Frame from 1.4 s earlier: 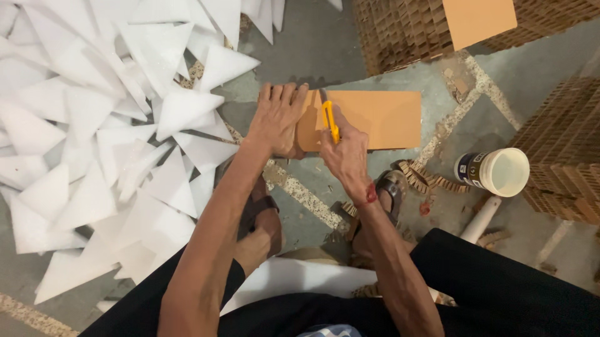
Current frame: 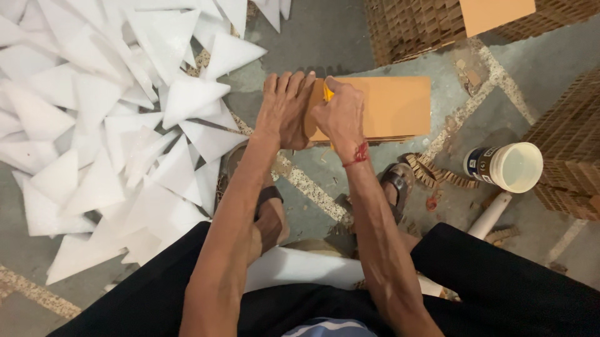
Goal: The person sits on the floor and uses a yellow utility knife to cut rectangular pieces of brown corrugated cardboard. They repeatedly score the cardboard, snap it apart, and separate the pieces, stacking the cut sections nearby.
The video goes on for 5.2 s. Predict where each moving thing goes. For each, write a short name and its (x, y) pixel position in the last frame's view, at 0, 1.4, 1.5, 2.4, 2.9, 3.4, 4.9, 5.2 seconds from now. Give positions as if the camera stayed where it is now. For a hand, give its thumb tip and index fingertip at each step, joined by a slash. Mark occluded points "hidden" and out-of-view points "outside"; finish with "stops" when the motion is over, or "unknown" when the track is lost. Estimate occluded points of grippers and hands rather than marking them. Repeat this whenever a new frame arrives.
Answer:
yellow utility knife: (328, 93) (323, 169) (322, 170) (329, 189) (352, 130) (348, 141) (339, 120) (340, 121)
left hand: (307, 145)/(308, 72) (305, 142)/(306, 73) (304, 143)/(315, 77) (309, 150)/(319, 89) stops
right hand: (325, 100)/(327, 77) (321, 176)/(327, 151) (319, 176)/(326, 152) (335, 193)/(329, 179) (349, 146)/(355, 132) (354, 150)/(350, 130) (337, 132)/(344, 104) (337, 133)/(345, 106)

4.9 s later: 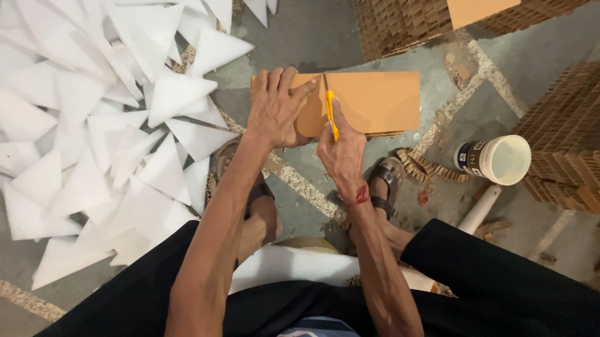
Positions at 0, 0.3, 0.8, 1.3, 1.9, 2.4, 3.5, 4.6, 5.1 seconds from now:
yellow utility knife: (331, 112) (332, 113) (331, 113) (329, 112) (330, 111) (330, 113) (330, 99) (332, 157) (344, 174)
left hand: (305, 132)/(313, 82) (296, 132)/(312, 82) (302, 134)/(312, 81) (302, 137)/(311, 82) (298, 129)/(312, 80) (295, 137)/(311, 82) (296, 121)/(312, 82) (303, 139)/(312, 83) (304, 137)/(308, 81)
right hand: (329, 125)/(335, 97) (329, 126)/(336, 98) (328, 125)/(334, 97) (328, 125)/(333, 98) (329, 123)/(334, 96) (328, 125)/(335, 98) (328, 111)/(332, 85) (332, 169)/(336, 143) (343, 194)/(348, 167)

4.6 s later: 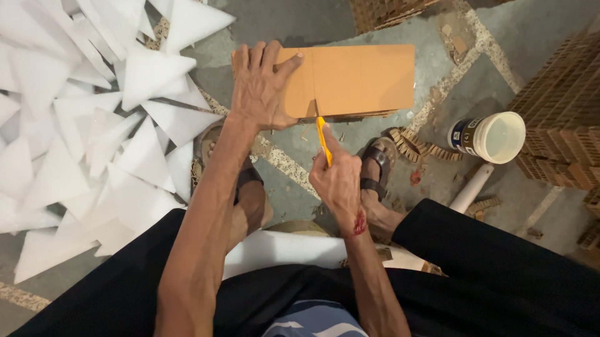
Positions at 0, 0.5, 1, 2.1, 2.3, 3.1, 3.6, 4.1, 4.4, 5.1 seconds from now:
yellow utility knife: (322, 137) (336, 154) (318, 84) (315, 64) (319, 85) (330, 158) (373, 165) (471, 84) (313, 40) (366, 80)
rectangular brown honeycomb cardboard panel: (324, 81) (324, 68) (320, 78) (323, 76) (325, 78) (321, 74) (364, 106) (395, 100) (339, 74) (338, 71)
left hand: (293, 119)/(299, 56) (294, 116)/(296, 55) (292, 104)/(294, 55) (289, 117)/(296, 55) (287, 105)/(296, 54) (293, 125)/(290, 54) (342, 169)/(343, 77) (235, 128)/(212, 106) (225, 133)/(189, 128) (309, 117)/(293, 41)
right hand: (323, 150)/(327, 122) (335, 176)/(340, 147) (318, 96)/(324, 67) (321, 78)/(316, 54) (328, 99)/(322, 74) (330, 176)/(336, 156) (388, 141)/(381, 139) (439, 112)/(442, 84) (334, 60)/(327, 42) (354, 95)/(357, 77)

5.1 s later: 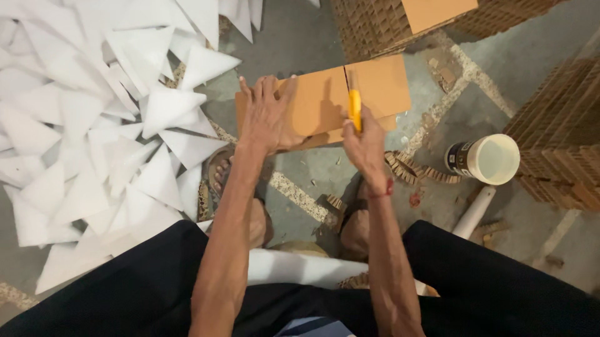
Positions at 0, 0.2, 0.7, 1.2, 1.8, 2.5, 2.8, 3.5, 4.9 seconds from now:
yellow utility knife: (355, 109) (326, 110) (319, 115) (319, 115) (319, 115) (319, 115) (318, 111) (314, 99) (326, 152)
left hand: (305, 141)/(291, 77) (302, 146)/(297, 88) (303, 146)/(299, 92) (298, 146)/(299, 93) (298, 148)/(300, 94) (297, 148)/(300, 92) (297, 145)/(300, 92) (300, 144)/(300, 90) (300, 143)/(300, 95)
right hand: (345, 121)/(348, 107) (327, 120)/(331, 94) (318, 123)/(320, 100) (319, 121)/(320, 99) (320, 122)/(320, 100) (320, 121)/(320, 101) (318, 117)/(317, 95) (314, 107)/(312, 86) (326, 163)/(326, 141)

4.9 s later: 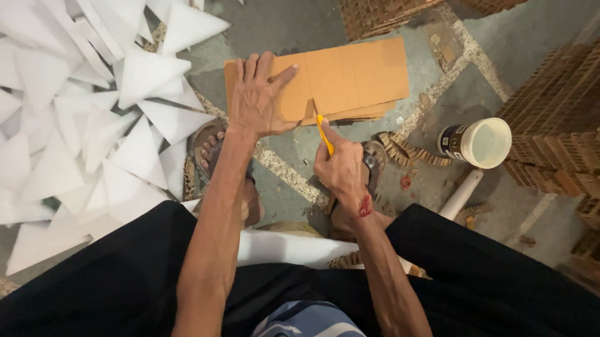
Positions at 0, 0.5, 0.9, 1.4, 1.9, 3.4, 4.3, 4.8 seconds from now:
yellow utility knife: (323, 132) (369, 141) (292, 83) (293, 63) (335, 101) (375, 159) (528, 163) (528, 163)
rectangular brown honeycomb cardboard panel: (322, 83) (320, 70) (318, 79) (318, 77) (321, 80) (339, 77) (427, 106) (419, 108)
left hand: (295, 122)/(296, 68) (295, 114)/(288, 58) (296, 124)/(289, 72) (293, 122)/(291, 69) (296, 120)/(294, 71) (324, 134)/(324, 77) (375, 141)/(374, 92) (386, 134)/(350, 127)
right hand: (324, 144)/(324, 120) (369, 153)/(376, 130) (311, 96)/(315, 72) (311, 85)/(310, 61) (319, 112)/(314, 94) (324, 122)/(327, 120) (415, 145)/(405, 123) (436, 129)/(411, 113)

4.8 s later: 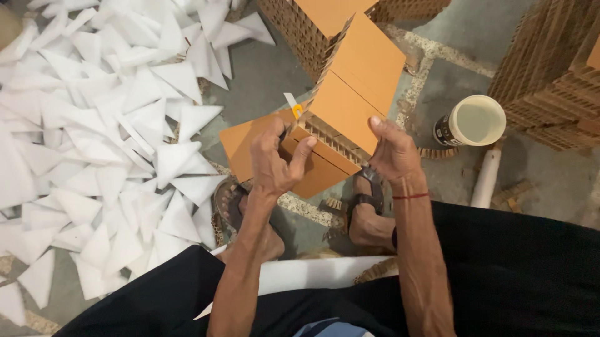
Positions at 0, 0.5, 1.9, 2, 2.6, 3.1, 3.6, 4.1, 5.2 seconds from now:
rectangular brown honeycomb cardboard panel: (345, 108) (343, 113) (307, 146) (307, 135) (306, 137) (341, 130) (441, 99) (432, 128) (369, 101)
narrow honeycomb cardboard strip: hidden hidden (403, 124) (403, 114) (417, 145) hidden hidden hidden hidden
left hand: (314, 137)/(288, 142) (327, 144)/(304, 143) (355, 175)/(350, 154) (348, 172)/(343, 151) (332, 172)/(319, 148) (335, 209)/(334, 191) (323, 162)/(317, 111) (309, 152)/(299, 125) (324, 160)/(295, 116)
right hand: (378, 118)/(356, 114) (375, 123)/(352, 115) (442, 89)/(426, 85) (419, 104)/(408, 88) (423, 180)/(432, 157) (394, 114)/(366, 113) (412, 138)/(414, 127) (418, 151)/(412, 137) (362, 169)/(362, 135)

